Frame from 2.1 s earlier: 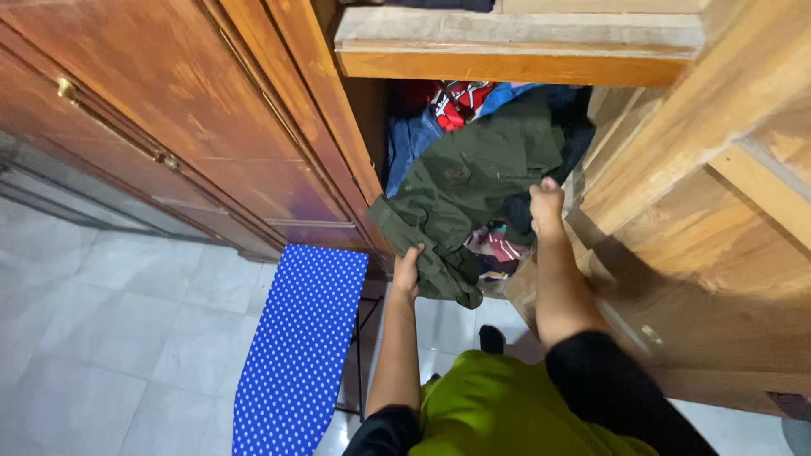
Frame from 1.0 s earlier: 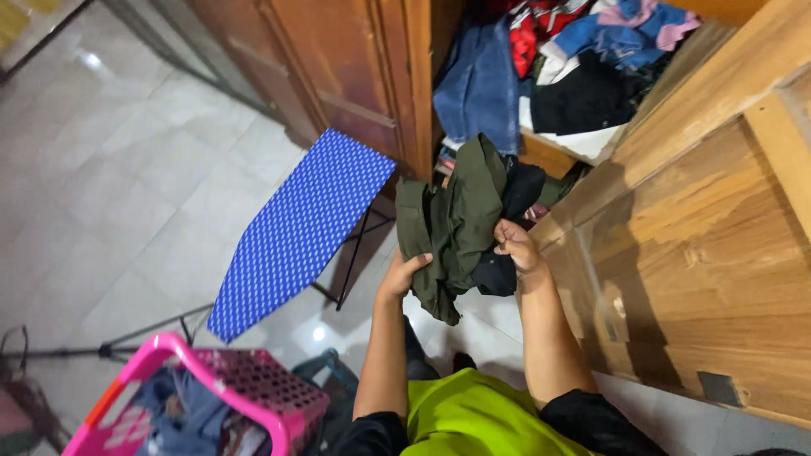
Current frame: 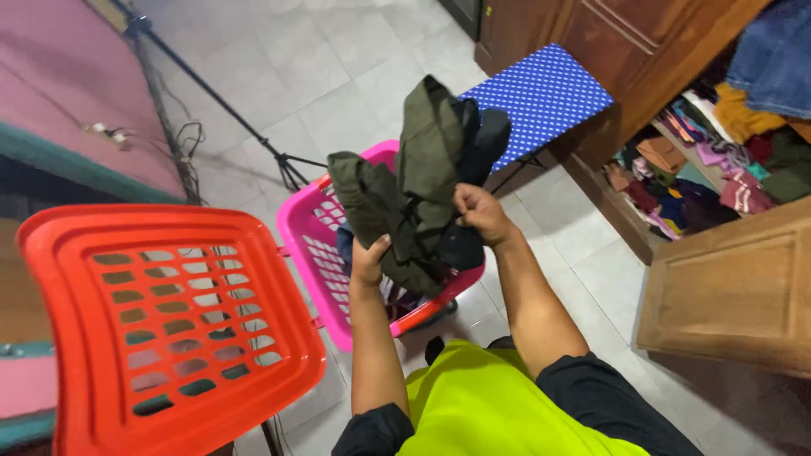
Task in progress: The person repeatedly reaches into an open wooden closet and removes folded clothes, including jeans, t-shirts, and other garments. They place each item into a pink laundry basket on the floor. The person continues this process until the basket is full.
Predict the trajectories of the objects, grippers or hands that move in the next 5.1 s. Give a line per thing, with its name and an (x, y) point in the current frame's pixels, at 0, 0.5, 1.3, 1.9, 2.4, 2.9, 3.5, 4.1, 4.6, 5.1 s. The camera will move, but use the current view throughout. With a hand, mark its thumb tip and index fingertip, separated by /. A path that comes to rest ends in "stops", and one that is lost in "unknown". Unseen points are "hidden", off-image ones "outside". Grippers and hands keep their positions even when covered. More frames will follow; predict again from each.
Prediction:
olive green and black clothes bundle: (421, 190) (385, 246) (414, 211) hidden hidden hidden hidden hidden hidden hidden
blue denim jeans: (776, 61) (776, 61) (776, 61) (776, 61) (776, 61) (736, 71) (740, 75) (724, 107) (731, 91) (738, 89)
left hand: (386, 238)/(381, 212) (366, 243)/(336, 226) (607, 158)/(605, 137) (721, 100)/(721, 84) outside outside outside outside outside outside
right hand: (459, 221)/(465, 210) (408, 239)/(409, 234) (654, 172)/(654, 169) (764, 128)/(792, 117) outside outside outside outside outside outside

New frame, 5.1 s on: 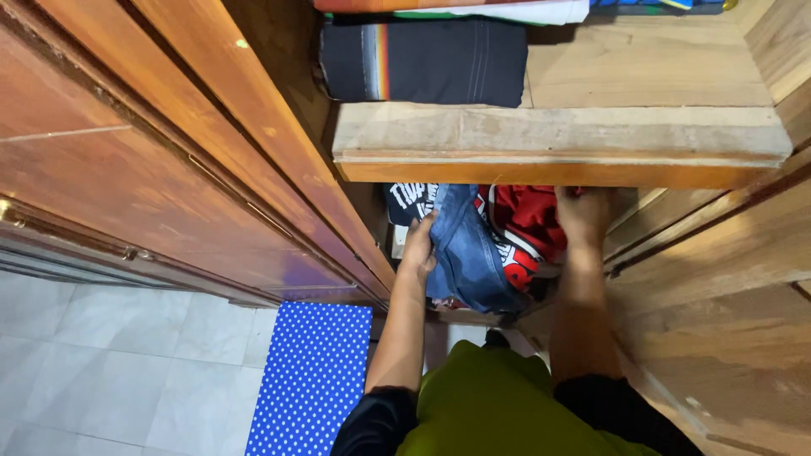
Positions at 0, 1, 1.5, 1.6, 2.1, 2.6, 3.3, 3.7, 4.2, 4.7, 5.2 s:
blue denim jeans: (466, 251) (545, 246) (484, 228) (479, 230) (489, 230) (534, 229) (558, 252) (546, 325) (488, 442) outside outside
dark t-shirt with red and white lettering: (411, 203) (454, 226) (439, 239) (438, 237) (449, 227) (460, 225) (485, 248) stops
red, blue and pink clothes bundle: (527, 225) (587, 197) stops
left hand: (433, 212)/(434, 208) (416, 219)/(427, 225) (429, 225)/(423, 218) (430, 225)/(423, 215) (439, 218)/(433, 209) (423, 222)/(428, 216) (474, 305)/(478, 298) (469, 381)/(516, 360) outside/(421, 421) outside/(462, 449) outside
right hand: (566, 173)/(593, 161) (585, 261)/(575, 220) (493, 221)/(502, 203) (486, 220)/(501, 202) (489, 199)/(510, 188) (590, 182)/(573, 174) (628, 220)/(600, 215) (609, 306)/(579, 297) (537, 408)/(517, 402) outside/(507, 450) outside

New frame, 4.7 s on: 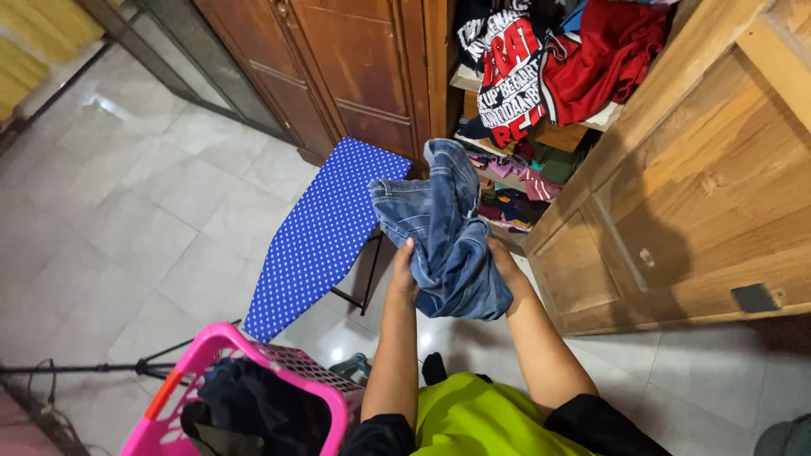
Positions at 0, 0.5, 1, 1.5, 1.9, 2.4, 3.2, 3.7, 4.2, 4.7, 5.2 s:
blue denim jeans: (444, 236) (409, 289) (268, 379) (233, 436) (268, 405) (274, 412) (256, 396) stops
dark t-shirt with red and white lettering: (507, 70) (507, 70) (507, 70) (507, 70) (507, 70) (507, 70) (507, 70) (507, 70) (507, 70) (507, 70) (494, 36)
left hand: (408, 238)/(428, 226) (379, 307)/(378, 282) (246, 413)/(226, 387) (212, 448)/outside (271, 415)/(231, 405) (256, 410)/(203, 420) (361, 292)/(315, 275) (493, 216)/(467, 182) (501, 141)/(480, 113) (475, 87)/(457, 86) (477, 76)/(481, 65)
right hand: (487, 236)/(463, 232) (451, 284)/(434, 264) (307, 366)/(301, 338) (261, 427)/(247, 386) (284, 411)/(277, 398) (294, 400)/(278, 386) (378, 284)/(373, 269) (501, 195)/(518, 171) (519, 129)/(540, 110) (497, 67)/(527, 40) (500, 54)/(515, 43)

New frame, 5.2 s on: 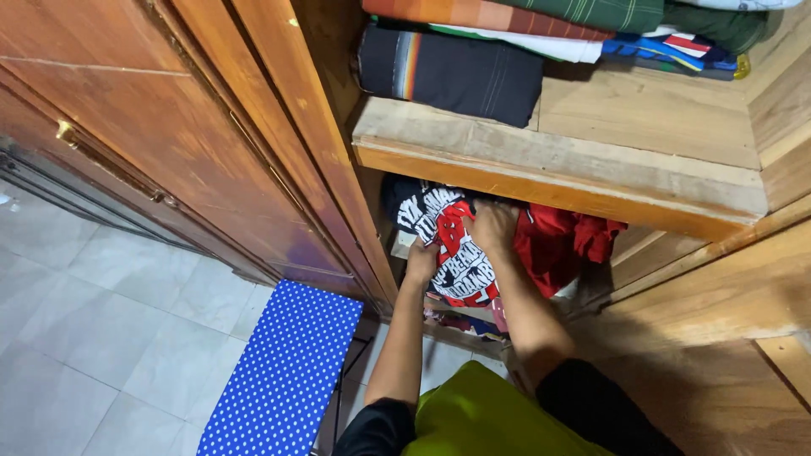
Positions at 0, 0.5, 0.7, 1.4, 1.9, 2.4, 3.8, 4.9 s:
dark t-shirt with red and white lettering: (454, 243) (457, 244) (456, 269) (457, 331) (482, 425) outside outside outside
left hand: (438, 242)/(440, 226) (437, 234)/(419, 217) (421, 271)/(436, 246) (427, 318)/(437, 301) (454, 415)/(448, 386) outside outside outside
right hand: (462, 221)/(476, 204) (496, 208)/(494, 190) (489, 237)/(482, 226) (483, 348)/(489, 295) (504, 386)/(490, 364) outside outside outside

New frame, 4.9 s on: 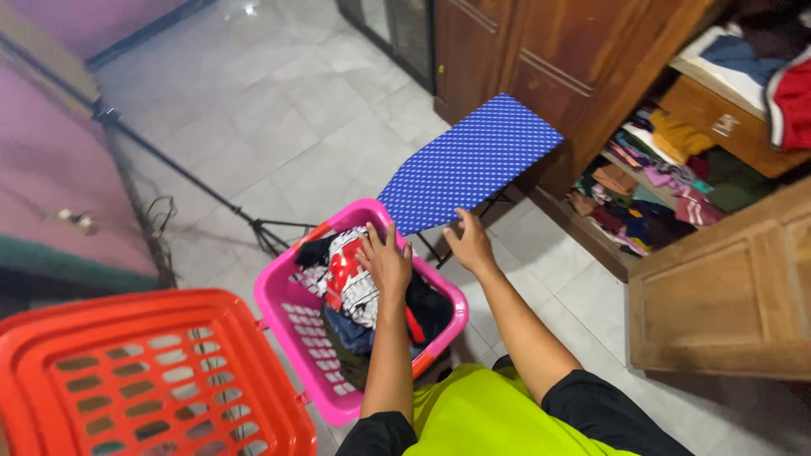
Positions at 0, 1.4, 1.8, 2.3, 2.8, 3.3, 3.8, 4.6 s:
red, blue and pink clothes bundle: (791, 104) (791, 104) (791, 104) (754, 123) (796, 99) outside (804, 125) (809, 115)
left hand: (410, 245)/(390, 222) (704, 111)/(699, 77) (758, 51)/(756, 23) (770, 79)/(770, 76) (796, 73)/(795, 76) (760, 121)/(754, 127) (740, 100)/(736, 103) (729, 114)/(737, 108)
right hand: (444, 231)/(456, 209) (762, 101)/outside (777, 70)/outside outside outside (799, 94)/outside (755, 162)/(760, 151) (806, 125)/outside

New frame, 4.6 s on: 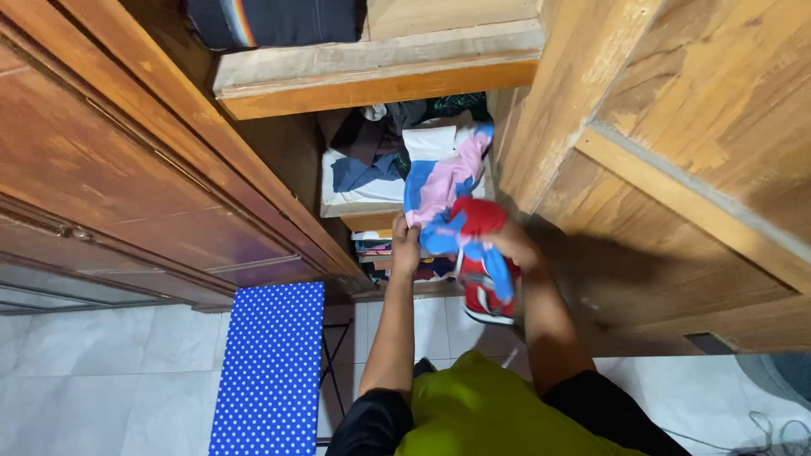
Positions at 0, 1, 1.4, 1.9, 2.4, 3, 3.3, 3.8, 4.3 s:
red, blue and pink clothes bundle: (464, 228) (448, 309) (421, 382) outside outside outside outside outside outside
left hand: (420, 224)/(421, 212) (438, 323)/(409, 306) (435, 443)/(380, 413) outside outside outside outside outside (369, 440)/(357, 430)
right hand: (469, 243)/(461, 221) (471, 287)/(440, 282) (445, 367)/(415, 345) outside outside outside outside outside (414, 369)/(409, 360)

